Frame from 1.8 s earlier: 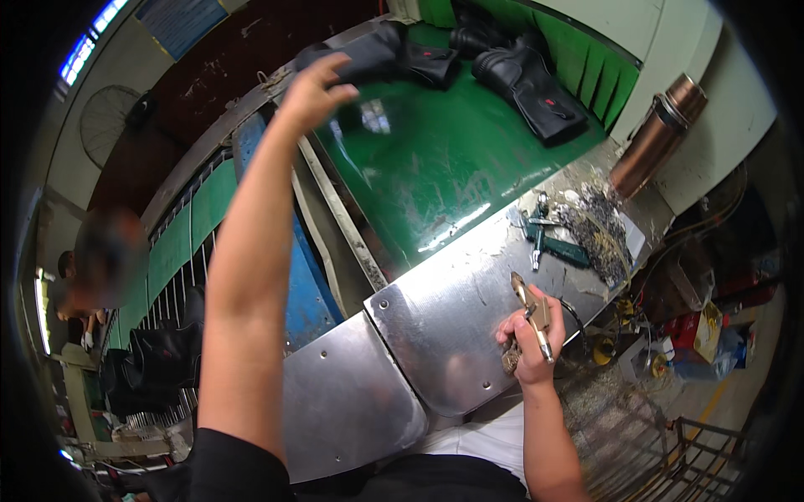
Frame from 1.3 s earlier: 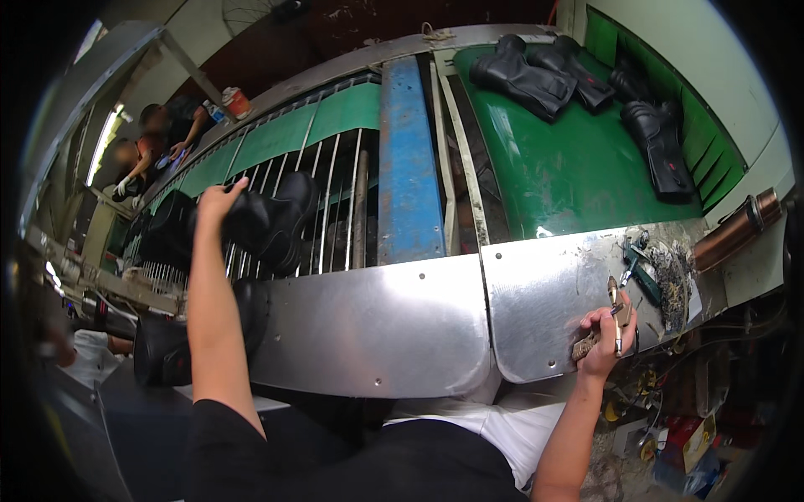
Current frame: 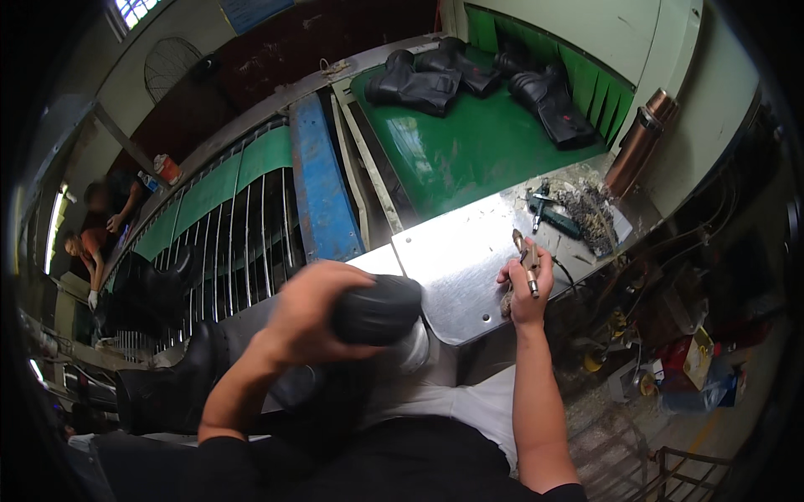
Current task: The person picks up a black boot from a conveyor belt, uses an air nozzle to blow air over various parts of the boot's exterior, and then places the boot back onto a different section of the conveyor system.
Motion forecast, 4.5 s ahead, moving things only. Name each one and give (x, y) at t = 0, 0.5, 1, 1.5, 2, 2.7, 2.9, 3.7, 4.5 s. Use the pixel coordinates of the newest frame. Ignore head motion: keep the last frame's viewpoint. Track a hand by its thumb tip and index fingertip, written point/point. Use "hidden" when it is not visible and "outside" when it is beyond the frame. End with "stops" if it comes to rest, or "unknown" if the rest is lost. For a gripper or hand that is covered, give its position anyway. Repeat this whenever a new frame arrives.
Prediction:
brass air nozzle with hose: (526, 264) (464, 300) (393, 239) (404, 307) (412, 302) (383, 303) (388, 311) (440, 361) (465, 362)
black leather boot: (352, 345) (323, 285) (322, 269) (323, 276) (308, 311) (281, 282) (292, 284) (319, 272) (305, 311)
left hand: (375, 337)/(363, 278) (302, 236)/(284, 166) (298, 176)/(301, 141) (283, 170)/(296, 145) (238, 219)/(264, 219) (273, 379)/(302, 382) (300, 389)/(333, 395) (358, 370)/(409, 392) (327, 390)/(335, 366)
right hand: (516, 261)/(525, 241) (451, 309)/(454, 274) (378, 249)/(376, 207) (395, 313)/(395, 282) (400, 309)/(398, 285) (370, 306)/(373, 285) (374, 314)/(375, 292) (427, 369)/(421, 345) (451, 367)/(459, 337)

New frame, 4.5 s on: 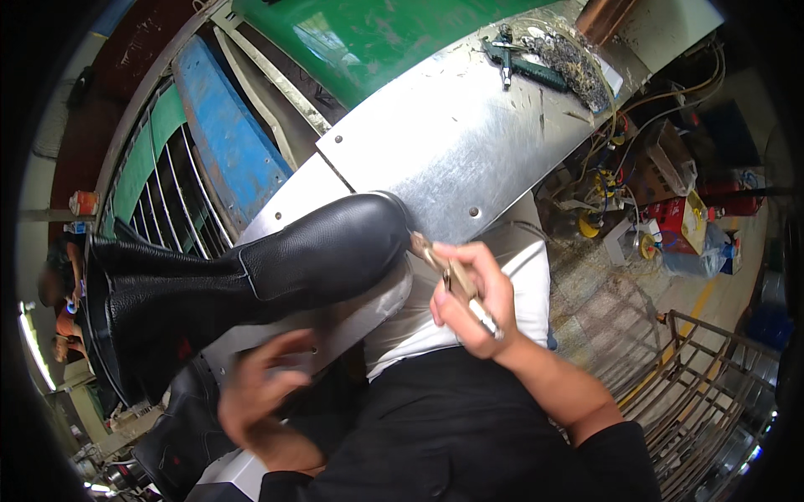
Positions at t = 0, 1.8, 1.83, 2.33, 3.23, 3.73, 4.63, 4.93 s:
brass air nozzle with hose: (457, 282) (532, 126) (533, 126) (520, 119) (515, 121) (513, 128) (158, 256) (173, 230)
black leather boot: (245, 286) outside stops
black leather boot: (182, 433) (182, 433) (182, 433) (189, 436) (272, 384) (241, 357) (205, 321) (213, 273)
left hand: (307, 378)/(305, 336) (170, 316)/(145, 306) (158, 378)/(132, 380) (145, 443)/(145, 455) (321, 347)/(293, 300) (153, 402)/(81, 275) (90, 292)/(93, 224) (91, 265)/(94, 177)
right hand: (442, 295)/(439, 252) (511, 121)/(518, 93) (515, 120)/(520, 92) (510, 124)/(509, 94) (503, 125)/(505, 96) (490, 137)/(489, 105) (169, 279)/(127, 240) (183, 270)/(149, 189)

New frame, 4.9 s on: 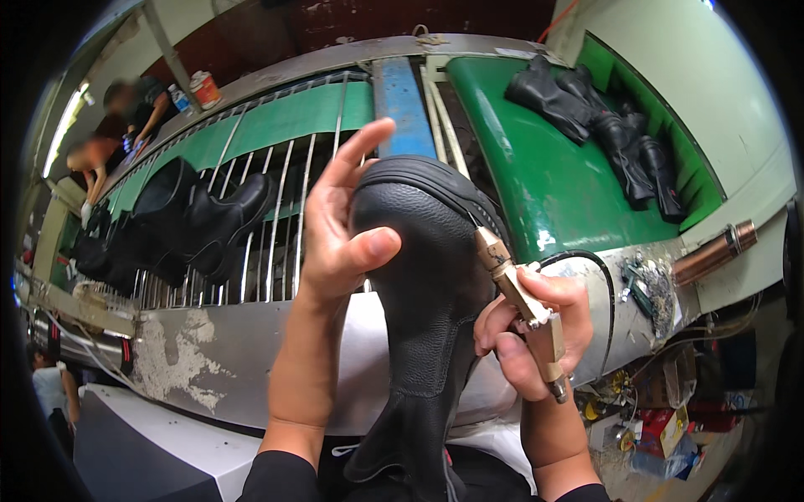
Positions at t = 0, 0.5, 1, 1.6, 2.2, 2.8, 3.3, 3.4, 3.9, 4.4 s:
brass air nozzle with hose: (528, 311) (553, 266) (529, 332) (519, 350) (491, 344) (503, 386) (573, 429) (582, 437) (580, 426) (622, 324)
black leather boot: (421, 320) (436, 305) (424, 306) (378, 321) (349, 269) (412, 301) (476, 318) (490, 322) (507, 308) (468, 256)
left hand: (396, 237)/(382, 130) (441, 165)/(444, 127) (432, 154)/(438, 129) (333, 167)/(373, 173) (287, 375)/(305, 370) (413, 433)/(432, 435) (501, 417)/(521, 435) (525, 408)/(540, 427) (569, 374)/(586, 385) (404, 289)/(395, 230)
right hand: (493, 333)/(517, 260) (527, 278)/(532, 228) (510, 340)/(522, 303) (510, 358)/(506, 329) (481, 346)/(480, 321) (493, 393)/(490, 364) (561, 438)/(558, 415) (571, 443)/(572, 418) (568, 426)/(588, 404) (612, 324)/(611, 320)

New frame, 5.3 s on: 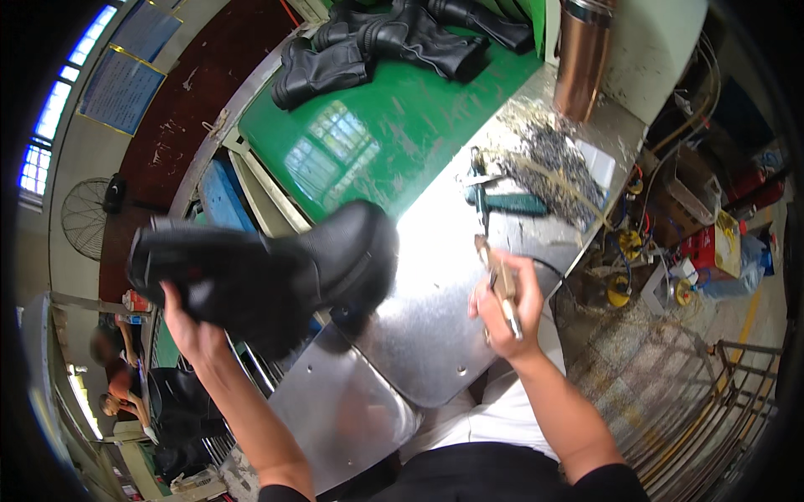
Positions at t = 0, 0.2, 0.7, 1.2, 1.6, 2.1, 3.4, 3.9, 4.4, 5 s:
brass air nozzle with hose: (500, 284) (506, 284) (524, 263) (526, 250) (513, 253) (529, 256) (258, 409) (330, 384) (364, 407) (371, 384)
black leather boot: (258, 276) (267, 73) (388, 64) stops
black leather boot: (182, 399) (182, 399) (182, 399) (202, 382) (202, 383) (288, 446) (269, 451) (273, 428) (282, 421) (303, 419)
left hand: (164, 276)/(178, 253) (264, 63)/(251, 66) (154, 300)/(126, 296) (177, 370)/(154, 381) (172, 379)/(175, 387) (291, 496)/(256, 472) (193, 394)/(178, 328) (183, 360)/(189, 303) (183, 351)/(193, 301) (225, 394)/(245, 378)
right hand: (485, 290)/(494, 261) (487, 290)/(497, 254) (508, 273)/(518, 233) (507, 259)/(509, 220) (498, 263)/(500, 224) (508, 266)/(510, 229) (265, 415)/(220, 388) (329, 395)/(305, 366) (364, 412)/(338, 391) (359, 397)/(349, 371)

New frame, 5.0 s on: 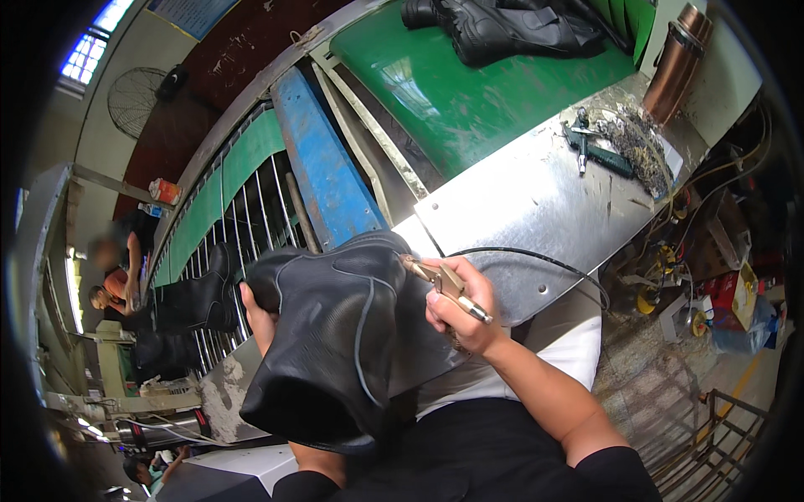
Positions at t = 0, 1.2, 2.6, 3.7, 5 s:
brass air nozzle with hose: (447, 286) (460, 351) (508, 382) (576, 219) (564, 218)
black leather boot: (327, 333) (310, 284) (325, 327) (299, 225) (409, 16)
black leather boot: (195, 301) hidden hidden hidden (220, 292)
left hand: (248, 283)/(276, 271) (379, 398)/(420, 391) (437, 433)/(445, 385) (199, 200)/(211, 180) (196, 274)/(188, 289)
right hand: (432, 296)/(425, 269) (447, 362)/(442, 326) (493, 384)/(508, 346) (562, 222)/(565, 200) (551, 225)/(557, 197)

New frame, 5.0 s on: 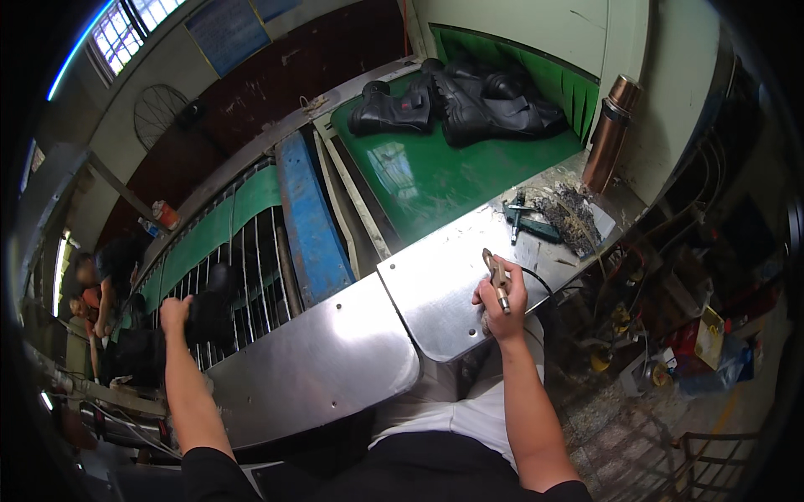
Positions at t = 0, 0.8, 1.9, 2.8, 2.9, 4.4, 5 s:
brass air nozzle with hose: (498, 279) (515, 276) (511, 270) (498, 275) (498, 278) (435, 329) (380, 289)
black leather boot: (209, 314) (391, 430) (375, 436) (313, 334) (316, 335) (327, 322) (319, 309)
left hand: (191, 293)/(181, 304) (407, 431)/(410, 401) (349, 453)/(315, 422) (295, 327)/(287, 291) (302, 336)/(292, 291) (296, 265)/(299, 221) (295, 237)/(311, 204)
right hand: (486, 284)/(493, 262) (499, 280)/(505, 254) (496, 277)/(504, 252) (489, 279)/(494, 258) (481, 281)/(487, 260) (421, 343)/(420, 309) (369, 300)/(362, 263)

